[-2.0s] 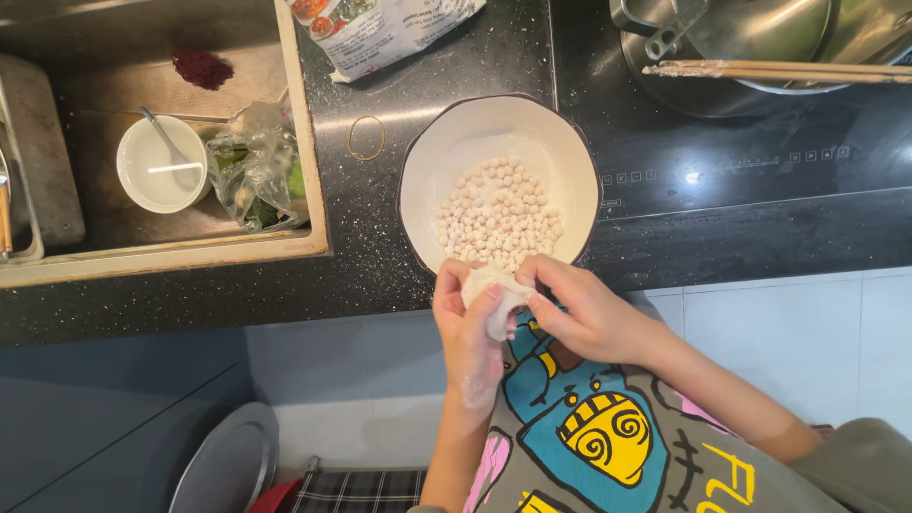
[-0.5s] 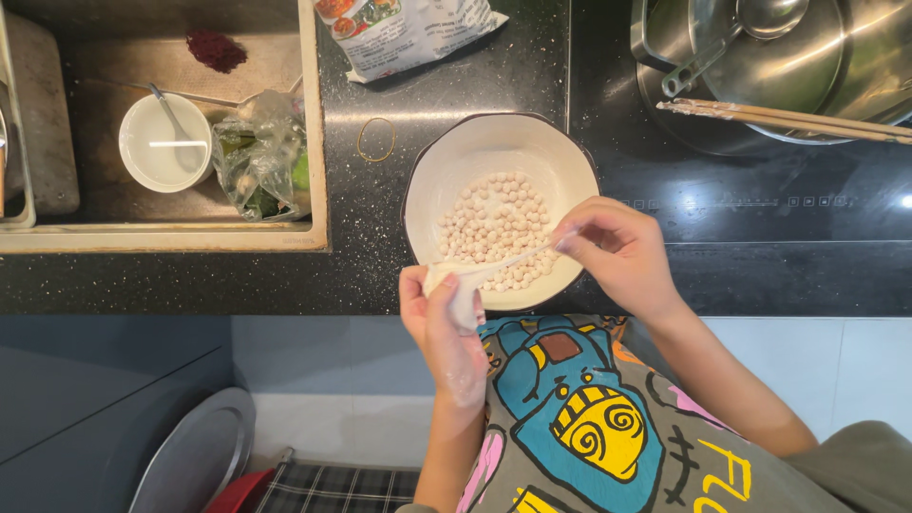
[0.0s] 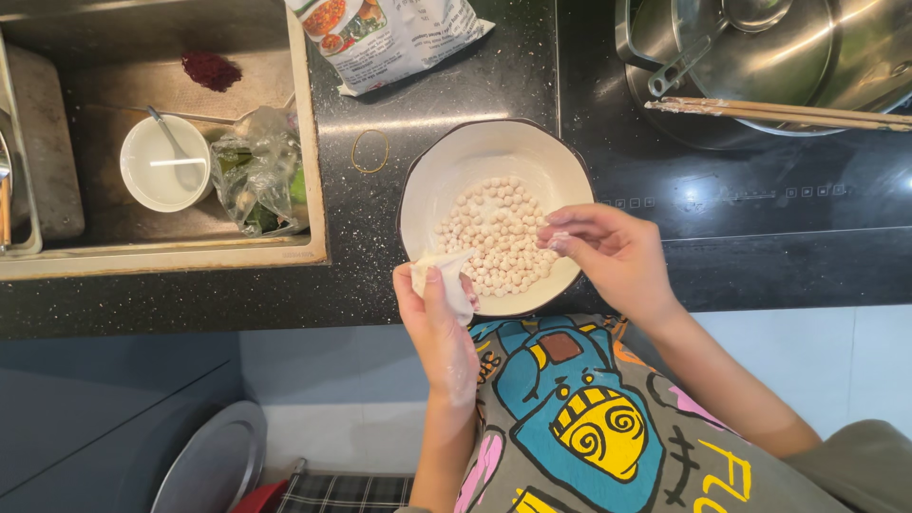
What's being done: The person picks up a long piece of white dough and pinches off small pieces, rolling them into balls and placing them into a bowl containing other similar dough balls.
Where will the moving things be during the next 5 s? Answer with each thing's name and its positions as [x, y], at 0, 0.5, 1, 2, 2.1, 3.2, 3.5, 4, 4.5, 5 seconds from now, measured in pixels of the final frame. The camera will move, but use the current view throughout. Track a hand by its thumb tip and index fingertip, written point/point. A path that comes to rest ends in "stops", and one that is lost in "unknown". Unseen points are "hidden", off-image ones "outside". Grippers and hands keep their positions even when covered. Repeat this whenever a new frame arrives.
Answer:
lump of white dough: [445, 282] [449, 280] [451, 268] [469, 265] [468, 268] [454, 265] [461, 266] stops
left hand: [428, 268]/[432, 270] [444, 263]/[441, 267] [455, 256]/[442, 267] [486, 249]/[465, 262] [484, 252]/[462, 265] [467, 263]/[441, 268] [476, 264]/[451, 274] stops
right hand: [563, 239]/[555, 222] [546, 259]/[539, 247] [536, 235]/[531, 222] [530, 236]/[532, 230] [533, 232]/[525, 217] [491, 235]/[503, 221] [493, 218]/[483, 203] [490, 237]/[513, 231] [510, 230]/[503, 207] [485, 233]/[475, 225]

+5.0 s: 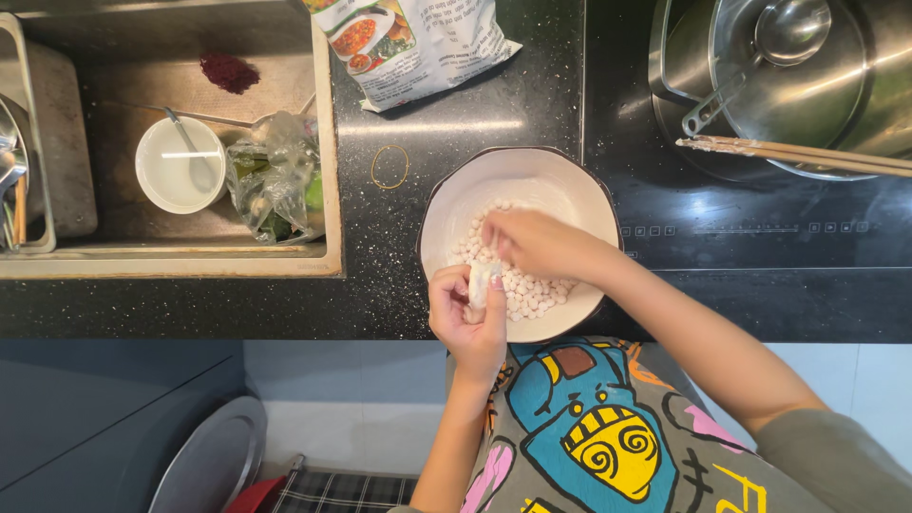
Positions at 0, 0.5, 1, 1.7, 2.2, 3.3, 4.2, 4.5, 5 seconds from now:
lump of white dough: [482, 284] [482, 285] [483, 283] [485, 285] [495, 287] [476, 297] [471, 363] [481, 367] [500, 365]
left hand: [496, 279]/[470, 288] [496, 280]/[471, 287] [497, 280]/[472, 288] [500, 278]/[477, 286] [492, 278]/[479, 286] [466, 289]/[453, 294] [458, 350]/[454, 351] [471, 357]/[465, 361] [488, 357]/[483, 362]
right hand: [501, 248]/[490, 239] [502, 243]/[498, 234] [536, 254]/[532, 229] [511, 231]/[507, 205] [525, 292]/[524, 283] [542, 300]/[527, 266] [530, 354]/[526, 342] [540, 348]/[526, 340] [548, 349]/[541, 330]

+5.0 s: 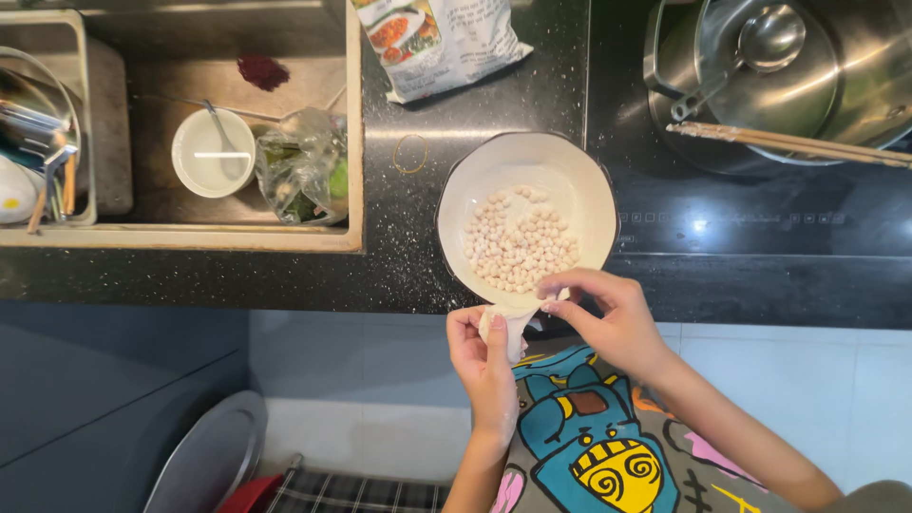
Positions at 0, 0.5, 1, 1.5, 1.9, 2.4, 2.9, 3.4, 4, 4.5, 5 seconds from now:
lump of white dough: [506, 323] [529, 313] [493, 310] [479, 302] [475, 296] [468, 288] [470, 283] [467, 282] [468, 278] [432, 269] [466, 292]
left hand: [494, 316]/[489, 322] [513, 294]/[507, 300] [473, 293]/[474, 299] [462, 289]/[461, 294] [458, 282]/[457, 289] [453, 276]/[451, 283] [454, 272]/[452, 277] [453, 269]/[451, 275] [454, 265]/[452, 271] [436, 264]/[358, 253] [479, 301]/[479, 303]
right hand: [552, 309]/[546, 291] [586, 297]/[588, 289] [613, 247]/[601, 236] [565, 250]/[556, 241] [544, 222]/[541, 221] [520, 225]/[524, 216] [517, 218]/[525, 201] [526, 210]/[517, 186] [521, 210]/[511, 195] [523, 231]/[516, 216] [526, 238]/[524, 225]

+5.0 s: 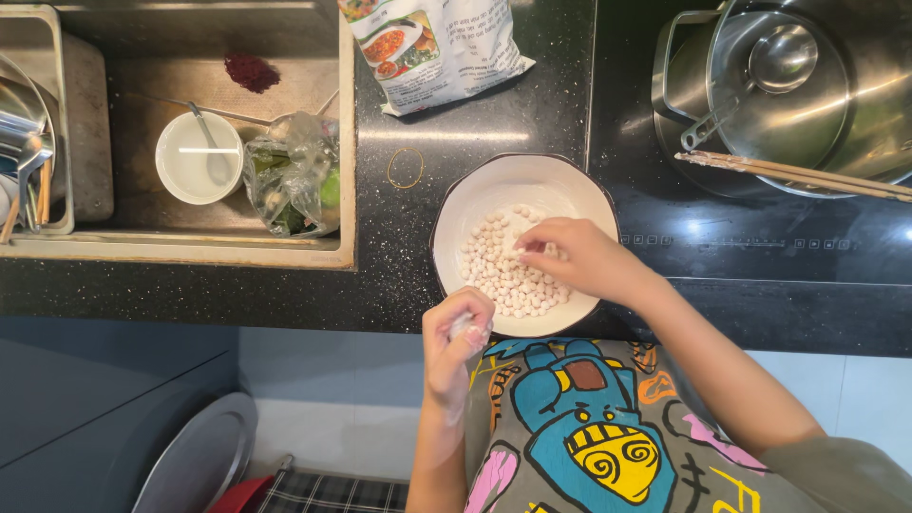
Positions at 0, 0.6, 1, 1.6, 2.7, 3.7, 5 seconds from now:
lump of white dough: [465, 326] [490, 296] [482, 300] [489, 302] [514, 267] [501, 291] [486, 287]
left hand: [478, 335]/[479, 339] [513, 282]/[508, 272] [501, 280]/[500, 262] [512, 298]/[502, 261] [480, 293]/[487, 228] [493, 290]/[507, 280] [501, 290]/[496, 286]
right hand: [525, 263]/[522, 248] [547, 270]/[539, 273] [538, 277]/[541, 268] [552, 261]/[535, 242] [544, 282]/[535, 251] [555, 270]/[539, 229] [562, 246]/[568, 217]

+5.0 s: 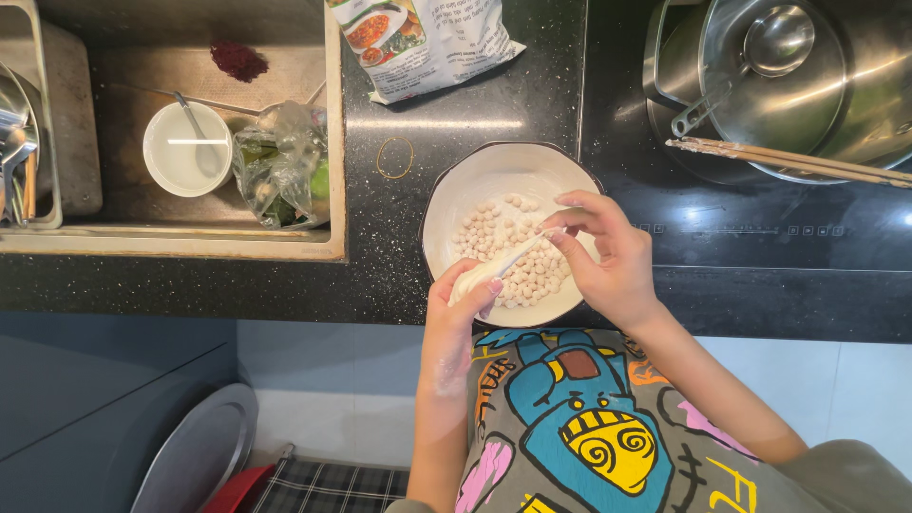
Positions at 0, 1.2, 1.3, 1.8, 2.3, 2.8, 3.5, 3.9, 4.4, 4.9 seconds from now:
lump of white dough: [480, 279] [469, 278] [464, 277] [464, 297] [504, 298] [513, 299] [492, 294] [498, 295] [494, 295] [487, 287]
left hand: [496, 282]/[491, 279] [485, 276]/[481, 273] [476, 278]/[473, 274] [483, 290]/[473, 288] [524, 285]/[497, 290] [534, 286]/[505, 288] [517, 287]/[503, 285] [522, 289]/[500, 284] [520, 287]/[495, 284] [504, 286]/[489, 280]
right hand: [557, 237]/[563, 208] [559, 236]/[556, 217] [570, 227]/[559, 215] [540, 247]/[533, 238] [537, 279]/[549, 260] [532, 275]/[534, 246] [537, 249]/[536, 239] [525, 264]/[531, 233] [542, 244]/[531, 218] [541, 246]/[537, 231]

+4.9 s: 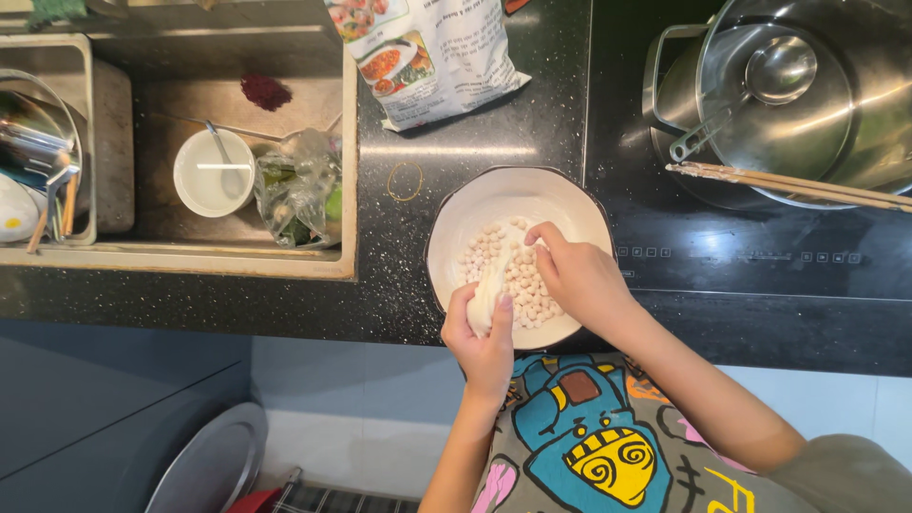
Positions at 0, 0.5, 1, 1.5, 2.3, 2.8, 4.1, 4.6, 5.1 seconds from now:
lump of white dough: [489, 295] [489, 294] [487, 289] [483, 291] [479, 292] [479, 291] [459, 290] stops
left hand: [504, 294]/[491, 289] [503, 297]/[489, 288] [496, 293]/[490, 287] [484, 291]/[482, 286] [481, 292]/[479, 287] [479, 293]/[479, 289] [457, 292]/[463, 291] stops
right hand: [543, 259]/[540, 244] [528, 247]/[529, 227] [521, 279]/[505, 249] [533, 264]/[538, 272] [539, 265]/[534, 266] [547, 261]/[538, 250] [534, 248]/[532, 234] [526, 240]/[518, 220] [516, 237]/[511, 226]

